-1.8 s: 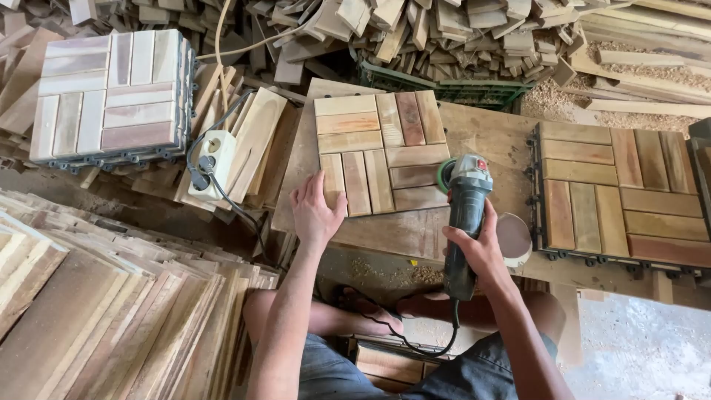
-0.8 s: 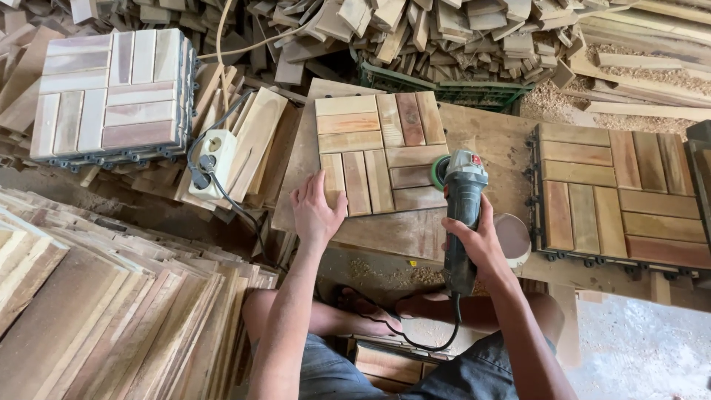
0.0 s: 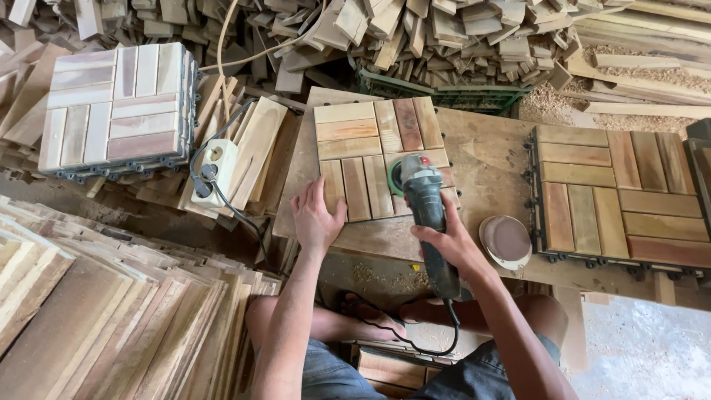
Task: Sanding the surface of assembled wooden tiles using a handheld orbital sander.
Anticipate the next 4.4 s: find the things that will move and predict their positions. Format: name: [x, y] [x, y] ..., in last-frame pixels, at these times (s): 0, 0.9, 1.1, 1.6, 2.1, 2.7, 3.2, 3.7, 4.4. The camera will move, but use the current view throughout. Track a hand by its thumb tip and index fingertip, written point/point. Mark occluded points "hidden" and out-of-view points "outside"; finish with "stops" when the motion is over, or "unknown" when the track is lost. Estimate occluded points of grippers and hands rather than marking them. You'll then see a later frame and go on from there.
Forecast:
gray handheld sander with green pad: [429, 217] [431, 209] [429, 210] [459, 202] [438, 203] [424, 195] [453, 193] [422, 200] [453, 196]
right hand: [411, 231]/[438, 192] [413, 221]/[441, 187] [414, 223]/[441, 187] [439, 206]/[472, 183] [421, 212]/[451, 182] [406, 209]/[432, 175] [433, 201]/[463, 176] [404, 216]/[430, 178] [432, 204]/[463, 179]

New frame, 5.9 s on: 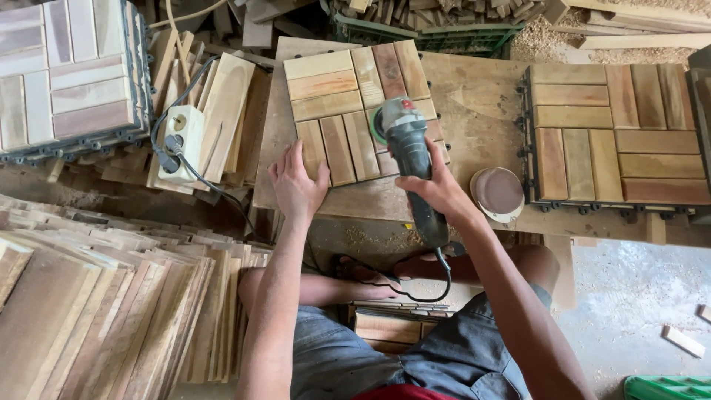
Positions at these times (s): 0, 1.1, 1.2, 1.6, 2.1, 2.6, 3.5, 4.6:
gray handheld sander with green pad: [413, 161] [425, 161] [424, 162] [433, 157] [422, 163] [434, 156] stops
right hand: [397, 181]/[423, 137] [410, 177]/[437, 138] [409, 176]/[436, 138] [415, 170]/[443, 137] [407, 177]/[433, 140] [413, 168]/[444, 137] stops

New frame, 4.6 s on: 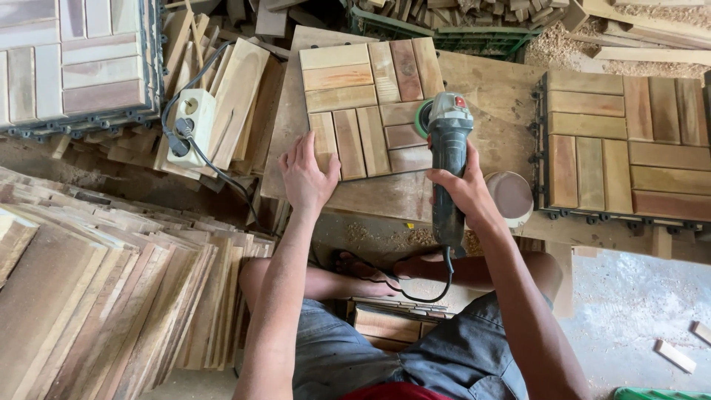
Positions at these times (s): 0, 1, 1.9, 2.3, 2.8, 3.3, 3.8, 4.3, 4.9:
gray handheld sander with green pad: [448, 159] [455, 162] [454, 165] [450, 166] [431, 174] [449, 168] [427, 175] [444, 176] [452, 175]
right hand: [428, 171]/[459, 138] [435, 173]/[468, 141] [431, 177]/[464, 144] [434, 181]/[464, 147] [406, 195]/[432, 150] [430, 182]/[458, 152] [410, 195]/[431, 155] [422, 191]/[455, 154] [431, 188]/[468, 154]

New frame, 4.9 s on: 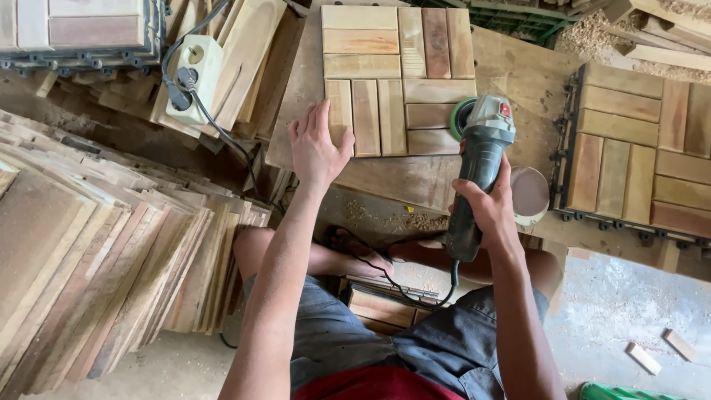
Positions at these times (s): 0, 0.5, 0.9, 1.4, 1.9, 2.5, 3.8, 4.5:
gray handheld sander with green pad: [478, 168] [462, 177] [475, 172] [494, 173] [457, 177] [497, 175] [464, 172] [491, 168]
right hand: [455, 179]/[498, 147] [434, 194]/[475, 150] [454, 187]/[490, 149] [469, 184]/[507, 150] [429, 199]/[466, 151] [477, 188]/[517, 154] [438, 193]/[471, 147] [465, 183]/[503, 144]

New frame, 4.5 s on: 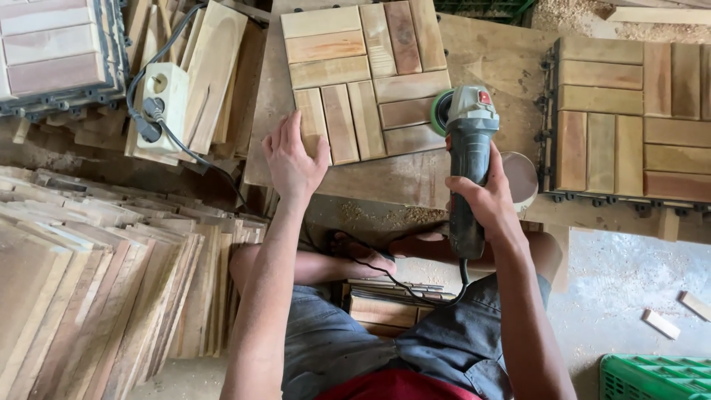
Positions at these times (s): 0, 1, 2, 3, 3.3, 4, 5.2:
gray handheld sander with green pad: [469, 162] [474, 167] [477, 169] [471, 173] [472, 174] [479, 178] [472, 177]
right hand: [443, 181]/[478, 136] [448, 186]/[487, 143] [453, 187]/[492, 145] [442, 192]/[484, 147] [445, 193]/[485, 149] [447, 197]/[490, 153] [443, 194]/[480, 150]

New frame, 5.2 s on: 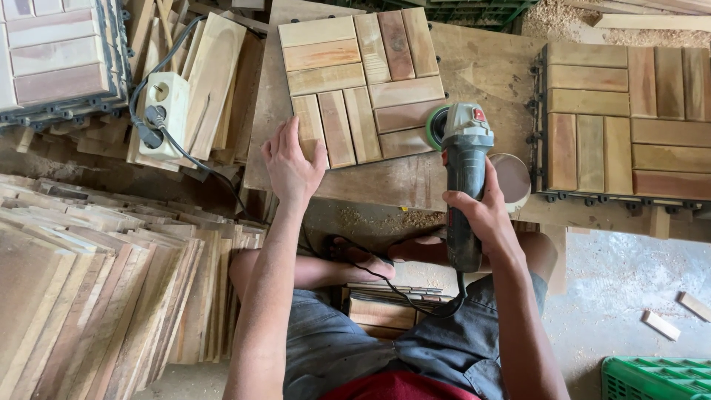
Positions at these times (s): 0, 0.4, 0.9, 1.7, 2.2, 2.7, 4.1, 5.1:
gray handheld sander with green pad: [464, 178] [463, 171] [412, 181] [462, 175] [435, 184] [456, 182] [455, 184] [440, 188]
right hand: [437, 194]/[472, 152] [438, 190]/[472, 147] [386, 207]/[413, 152] [436, 192]/[472, 148] [409, 209]/[439, 154] [440, 201]/[474, 154] [432, 202]/[468, 156] [420, 210]/[450, 161]

